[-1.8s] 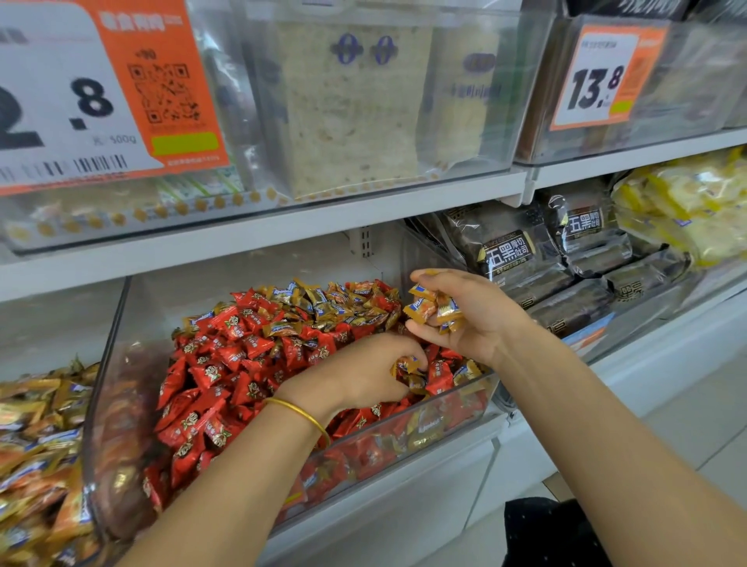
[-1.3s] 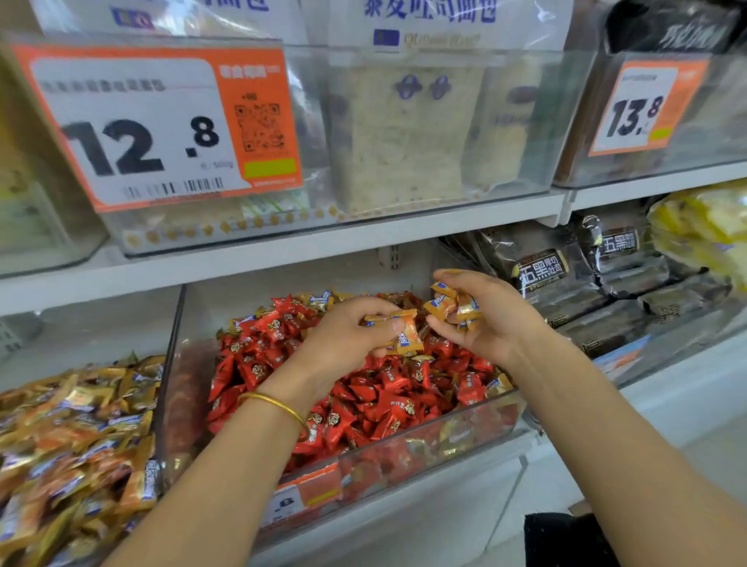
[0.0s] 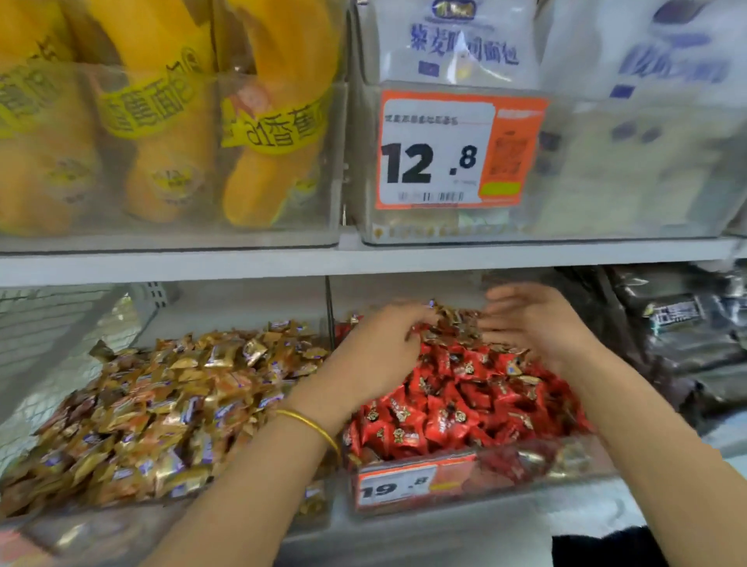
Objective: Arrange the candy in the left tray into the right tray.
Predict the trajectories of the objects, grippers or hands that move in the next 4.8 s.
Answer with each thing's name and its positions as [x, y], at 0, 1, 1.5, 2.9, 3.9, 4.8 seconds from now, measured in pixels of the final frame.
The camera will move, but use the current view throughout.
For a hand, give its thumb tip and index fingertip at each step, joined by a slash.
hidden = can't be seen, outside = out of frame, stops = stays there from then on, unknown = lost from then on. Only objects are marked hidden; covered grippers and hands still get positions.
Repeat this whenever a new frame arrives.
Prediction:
bunch of gold-wrapped candies: hidden hidden [492, 337] [571, 361] [531, 341] [541, 339]
bunch of gold-wrapped candies: hidden hidden hidden [502, 350] [482, 319] [476, 303]
left hand: [412, 328]/[438, 315] [452, 368]/[434, 365] [442, 349]/[444, 346] [507, 354]/[503, 339] [487, 324]/[482, 315] [484, 304]/[487, 294]
right hand: [506, 313]/[486, 301] [434, 340]/[425, 335] [491, 330]/[488, 331] [533, 342]/[527, 334] [519, 357]/[511, 325] [532, 334]/[529, 326]

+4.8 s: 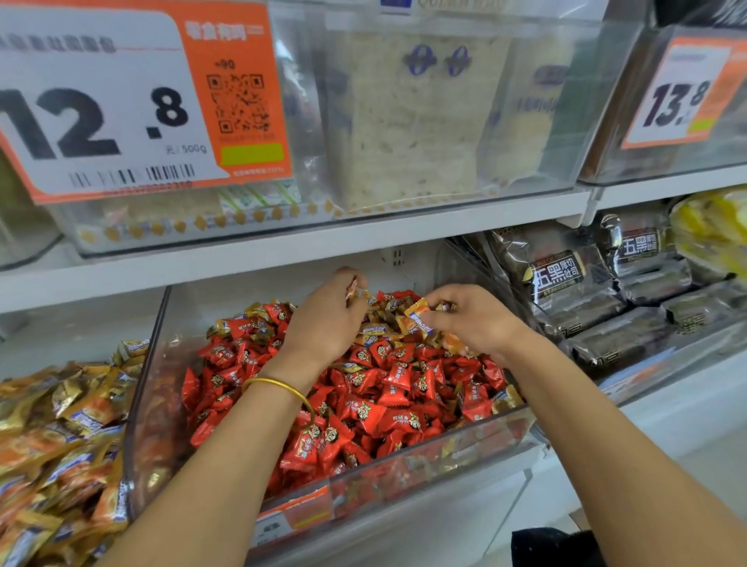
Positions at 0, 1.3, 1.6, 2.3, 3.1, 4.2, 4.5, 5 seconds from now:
bunch of gold-wrapped candies: [430, 318] hidden [401, 328] hidden hidden hidden hidden hidden
bunch of gold-wrapped candies: [354, 290] [365, 304] [311, 320] hidden hidden hidden hidden hidden
bunch of gold-wrapped candies: hidden hidden hidden hidden hidden [269, 317] [254, 335] [288, 337]
left hand: [361, 291]/[367, 277] [373, 303]/[370, 291] [326, 322]/[318, 304] outside [209, 347]/[219, 292] [281, 368]/[263, 340] [279, 370]/[267, 338] [253, 363]/[252, 334]
right hand: [418, 315]/[419, 305] [437, 330]/[437, 329] [370, 326]/[374, 317] outside/[12, 324] [249, 293]/[234, 288] [257, 337]/[251, 304] [255, 361]/[238, 330] [279, 368]/[256, 339]

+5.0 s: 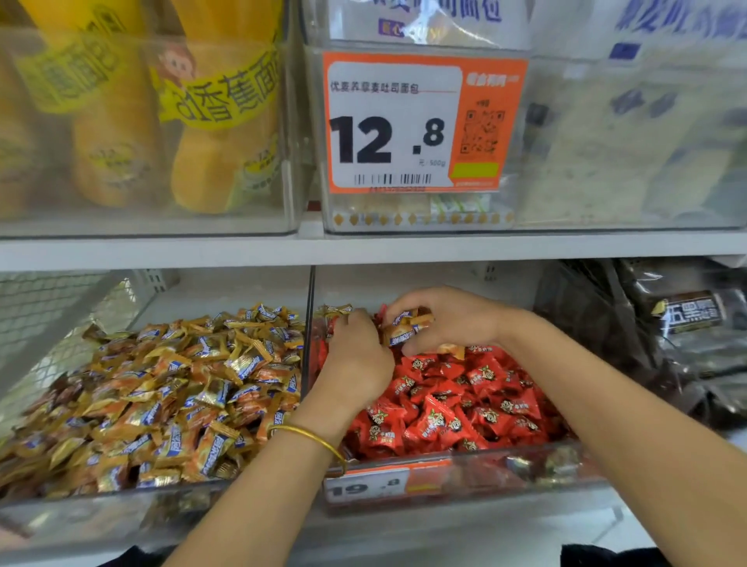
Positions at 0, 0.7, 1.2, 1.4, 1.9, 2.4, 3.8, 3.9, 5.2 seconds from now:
bunch of gold-wrapped candies: [409, 327] [452, 360] [478, 376] [478, 372] [474, 344] [470, 333] hidden hidden hidden
bunch of gold-wrapped candies: hidden [414, 354] [402, 323] [396, 315] hidden hidden hidden hidden hidden
left hand: [377, 344]/[374, 319] [424, 373]/[428, 333] [407, 321]/[403, 318] [399, 315]/[402, 308] [394, 291]/[397, 300] [400, 334]/[387, 323] [267, 318]/[282, 274] [308, 310]/[318, 268] [387, 328]/[384, 320]
right hand: [398, 352]/[380, 324] [454, 389]/[444, 357] [469, 402]/[470, 372] [466, 392]/[472, 376] [467, 325]/[454, 329] [472, 330]/[481, 327] [366, 306]/[329, 293] [407, 305]/[371, 293] [431, 321]/[417, 305]

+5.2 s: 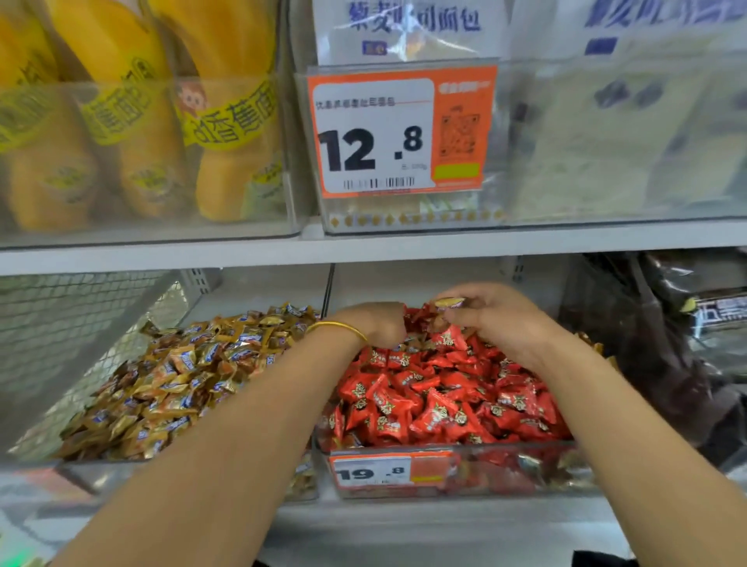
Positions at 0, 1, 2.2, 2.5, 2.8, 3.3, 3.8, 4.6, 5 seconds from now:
bunch of gold-wrapped candies: [448, 303] hidden [440, 320] [446, 322] [442, 322] [434, 321] [424, 321] hidden hidden
bunch of gold-wrapped candies: hidden [416, 342] [389, 293] [391, 296] [384, 301] [379, 295] [321, 308] hidden hidden
left hand: [401, 326]/[400, 318] [421, 346]/[423, 338] [388, 292]/[392, 287] [387, 293]/[395, 291] [381, 299]/[388, 292] [377, 293]/[387, 288] [328, 288]/[331, 283] [205, 301]/[225, 282] [338, 326]/[363, 305]
right hand: [441, 318]/[429, 303] [421, 341]/[419, 337] [438, 302]/[425, 312] [433, 311]/[419, 311] [426, 348]/[419, 339] [436, 342]/[414, 340] [404, 317]/[395, 300] [282, 308]/[275, 282] [397, 329]/[384, 315]

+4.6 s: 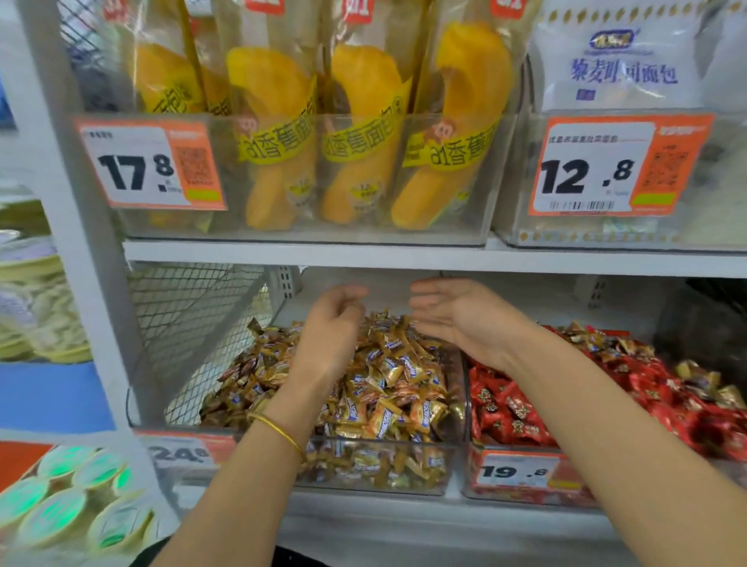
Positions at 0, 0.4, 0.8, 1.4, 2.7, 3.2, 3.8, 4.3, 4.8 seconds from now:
gold-wrapped candy: hidden hidden hidden hidden [555, 350] [507, 352] [497, 358] stops
bunch of gold-wrapped candies: hidden hidden hidden hidden hidden hidden [458, 335] [474, 330] [493, 322]
left hand: [355, 300]/[370, 284] [479, 332]/[502, 314] [532, 358]/[508, 336] [545, 368]/[516, 352] [574, 362]/[564, 335] [520, 351]/[523, 347] [508, 357]/[503, 352] stops
right hand: [419, 312]/[407, 289] [518, 341]/[503, 327] [556, 384]/[540, 370] [541, 331]/[522, 329] [554, 343]/[554, 334] [491, 357]/[474, 358] [456, 338]/[458, 334] [458, 346]/[454, 351] [489, 317]/[488, 312]

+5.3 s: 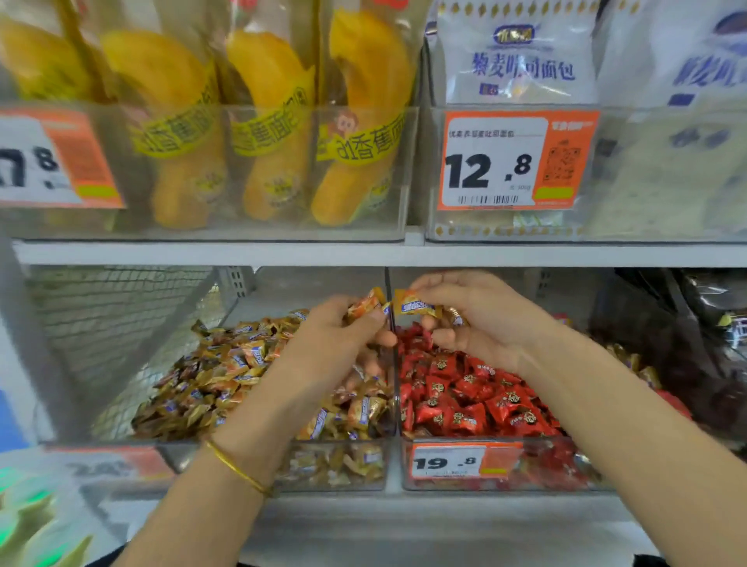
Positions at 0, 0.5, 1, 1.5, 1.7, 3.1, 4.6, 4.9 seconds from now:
bunch of gold-wrapped candies: hidden hidden hidden hidden hidden [483, 331] [503, 321] [521, 322]
left hand: [378, 310]/[382, 313] [286, 330]/[287, 284] [421, 327]/[429, 289] [417, 342]/[439, 310] [414, 346]/[439, 312] [438, 325]/[466, 302] [467, 301]/[464, 292] [438, 348]/[436, 325]
right hand: [411, 299]/[406, 294] [348, 296]/[355, 279] [461, 321]/[442, 311] [444, 359]/[435, 356] [437, 330]/[438, 328] [470, 319]/[469, 315] [495, 307]/[494, 303] [504, 307]/[502, 303]

